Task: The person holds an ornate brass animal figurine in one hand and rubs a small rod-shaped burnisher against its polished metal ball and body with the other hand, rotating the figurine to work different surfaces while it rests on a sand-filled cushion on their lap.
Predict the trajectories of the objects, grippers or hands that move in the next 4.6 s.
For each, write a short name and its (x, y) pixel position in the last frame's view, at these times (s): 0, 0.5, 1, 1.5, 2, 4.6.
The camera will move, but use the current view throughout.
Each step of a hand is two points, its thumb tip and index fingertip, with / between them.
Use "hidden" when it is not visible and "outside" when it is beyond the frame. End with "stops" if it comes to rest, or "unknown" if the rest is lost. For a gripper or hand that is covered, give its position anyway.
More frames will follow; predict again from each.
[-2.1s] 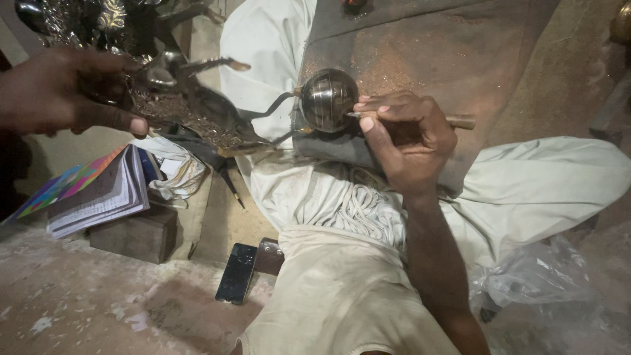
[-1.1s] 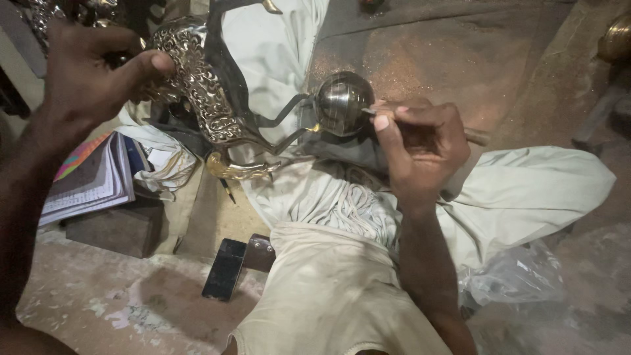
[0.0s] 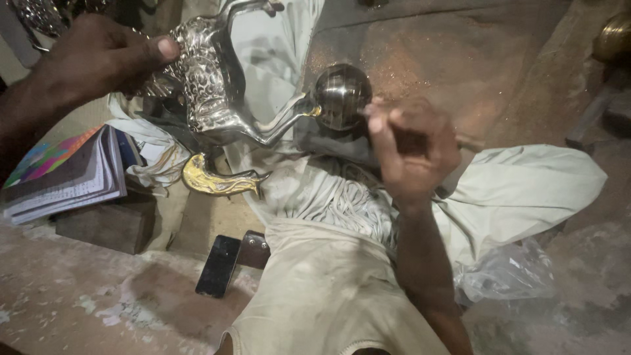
ornate brass horse figurine on a ball: (212, 84) (208, 85) (206, 96) (195, 100) (194, 94) (551, 54)
rod-shaped burnisher with wooden handle: (422, 128) (419, 126) (420, 126) (418, 133) (417, 135) (590, 145)
left hand: (181, 45)/(144, 85) (196, 47)/(133, 92) (222, 59)/(175, 110) (230, 74)/(179, 125) (221, 98)/(212, 120) outside
right hand: (378, 119)/(394, 119) (374, 117)/(392, 113) (372, 119)/(386, 117) (372, 126)/(387, 123) (370, 128)/(384, 124) (577, 112)/(604, 114)

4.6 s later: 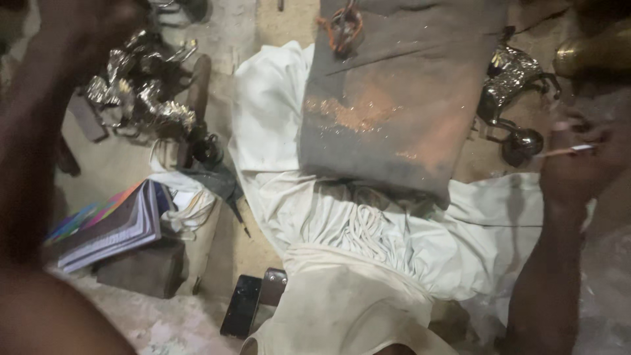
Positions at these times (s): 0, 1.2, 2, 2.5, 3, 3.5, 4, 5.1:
ornate brass horse figurine on a ball: (133, 74) (238, 113) (245, 116) (247, 124) (245, 131) (241, 135) (234, 152) (242, 136)
rod-shaped burnisher with wooden handle: (577, 149) (404, 148) (412, 132) (410, 141) (409, 149) (406, 147) (405, 151) (396, 150)
left hand: (185, 58)/(169, 21) (246, 160)/(289, 153) (246, 147)/(290, 153) (211, 145)/(286, 163) (232, 179)/(292, 163) (217, 157)/(288, 151) (222, 163)/(288, 144) (226, 168)/(280, 120)
right hand: (555, 122)/(580, 120) (367, 145)/(377, 140) (369, 130)/(382, 126) (367, 138)/(378, 134) (368, 145)/(378, 142) (366, 143)/(377, 138) (365, 145)/(374, 143) (358, 143)/(368, 142)

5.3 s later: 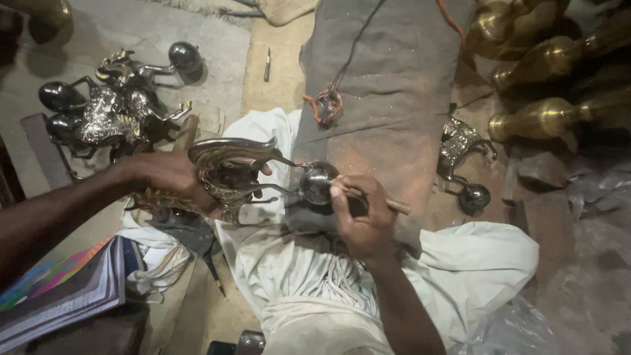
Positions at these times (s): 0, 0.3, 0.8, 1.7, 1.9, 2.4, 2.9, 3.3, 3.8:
ornate brass horse figurine on a ball: (227, 182) (228, 179) (240, 174) (247, 169) (248, 168) (239, 178) (232, 178) stops
rod-shaped burnisher with wooden handle: (369, 194) (344, 163) (360, 155) (377, 184) (378, 184) (389, 201) (384, 193) (384, 191) (382, 201)
left hand: (215, 220)/(260, 177) (225, 217)/(249, 167) (280, 189)/(230, 147) (272, 177)/(213, 116) (271, 178)/(213, 118) (265, 182)/(203, 127) (267, 182)/(199, 132) (263, 181)/(195, 134) (256, 179)/(192, 122)
right hand: (334, 189)/(345, 181) (313, 159)/(327, 152) (332, 147)/(344, 144) (342, 171)/(357, 165) (342, 176)/(355, 169) (357, 198)/(368, 192) (349, 191)/(360, 185) (347, 192)/(356, 188) (346, 195)/(354, 193)

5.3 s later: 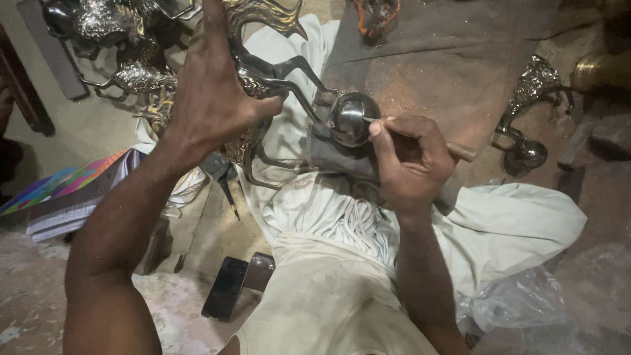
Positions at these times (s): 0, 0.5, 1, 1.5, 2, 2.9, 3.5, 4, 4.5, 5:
ornate brass horse figurine on a ball: (246, 104) (245, 110) (242, 121) (239, 121) (235, 125) (223, 109) (247, 102) (242, 101) stops
rod-shaped burnisher with wooden handle: (420, 136) (416, 154) (415, 147) (409, 161) (408, 154) (404, 161) (373, 121) (405, 123) (417, 125) (414, 112)
left hand: (275, 99)/outside (277, 100)/outside (277, 104)/(214, 6) (274, 107)/(223, 17) (281, 109)/(233, 42) (294, 109)/(298, 101) (271, 98)/(245, 41) (278, 94)/(312, 67) (273, 91)/(319, 59) (267, 86)/(317, 56)
right hand: (378, 130)/(391, 130) (373, 139)/(383, 140) (374, 139)/(383, 140) (365, 142)/(375, 145) (364, 142)/(374, 145) (360, 142)/(376, 138) (328, 125)/(366, 110) (364, 132)/(404, 104) (380, 119)/(395, 114) (377, 106)/(389, 107)

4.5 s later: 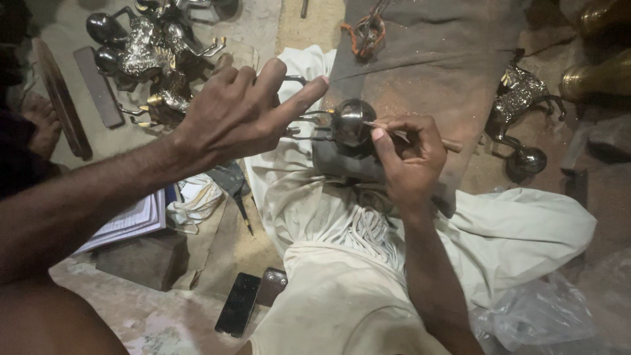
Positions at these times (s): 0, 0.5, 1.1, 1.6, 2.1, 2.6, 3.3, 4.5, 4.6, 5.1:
ornate brass horse figurine on a ball: (256, 116) (255, 116) (253, 121) (257, 131) (254, 132) (254, 130) (256, 140) (226, 140) stops
rod-shaped burnisher with wooden handle: (413, 134) (410, 123) (408, 135) (408, 134) (405, 137) (398, 143) (401, 144) (411, 135) (411, 132) (410, 118)
left hand: (282, 110)/(321, 80) (277, 106)/(319, 77) (280, 115)/(314, 66) (274, 96)/(311, 49) (270, 89)/(306, 47) (269, 81)/(303, 47) (283, 102)/(313, 56) (303, 108)/(353, 87) stops
right hand: (379, 131)/(393, 126) (376, 120)/(387, 120) (375, 128)/(385, 126) (374, 132)/(382, 131) (373, 137)/(383, 136) (368, 142)/(376, 139) (372, 140)/(384, 134) (376, 132)/(390, 126) (377, 130)/(390, 124) (373, 121)/(385, 114)

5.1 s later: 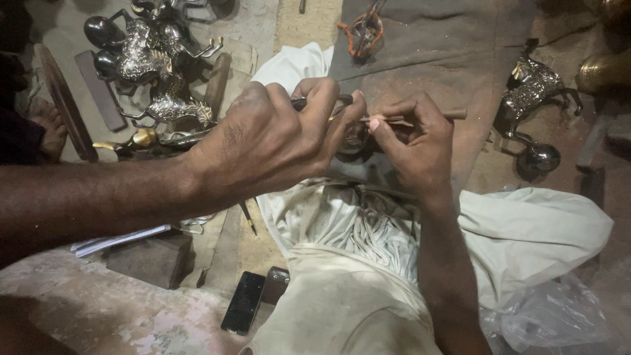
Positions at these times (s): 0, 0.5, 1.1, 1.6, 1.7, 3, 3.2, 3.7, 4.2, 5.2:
ornate brass horse figurine on a ball: (222, 146) (228, 149) (245, 164) (249, 157) (250, 157) (243, 137) (244, 139) (242, 145) stops
rod-shaped burnisher with wooden handle: (413, 117) (414, 115) (409, 128) (409, 136) (409, 139) (327, 242) (312, 218) (350, 217) (410, 128) (406, 115)
left hand: (302, 113)/(355, 89) (299, 96)/(350, 73) (306, 92)/(321, 46) (318, 77)/(293, 59) (312, 74)/(285, 68) (300, 73)/(254, 101) (293, 64)/(261, 64) (129, 174)/(188, 149) (140, 172)/(169, 158) (145, 184)/(156, 154)
right hand: (374, 121)/(386, 114) (373, 121)/(384, 115) (371, 130)/(382, 127) (372, 137)/(382, 133) (371, 139)/(382, 135) (285, 249)/(299, 236) (289, 231)/(302, 227) (340, 224)/(351, 200) (374, 130)/(385, 124) (366, 124)/(376, 120)

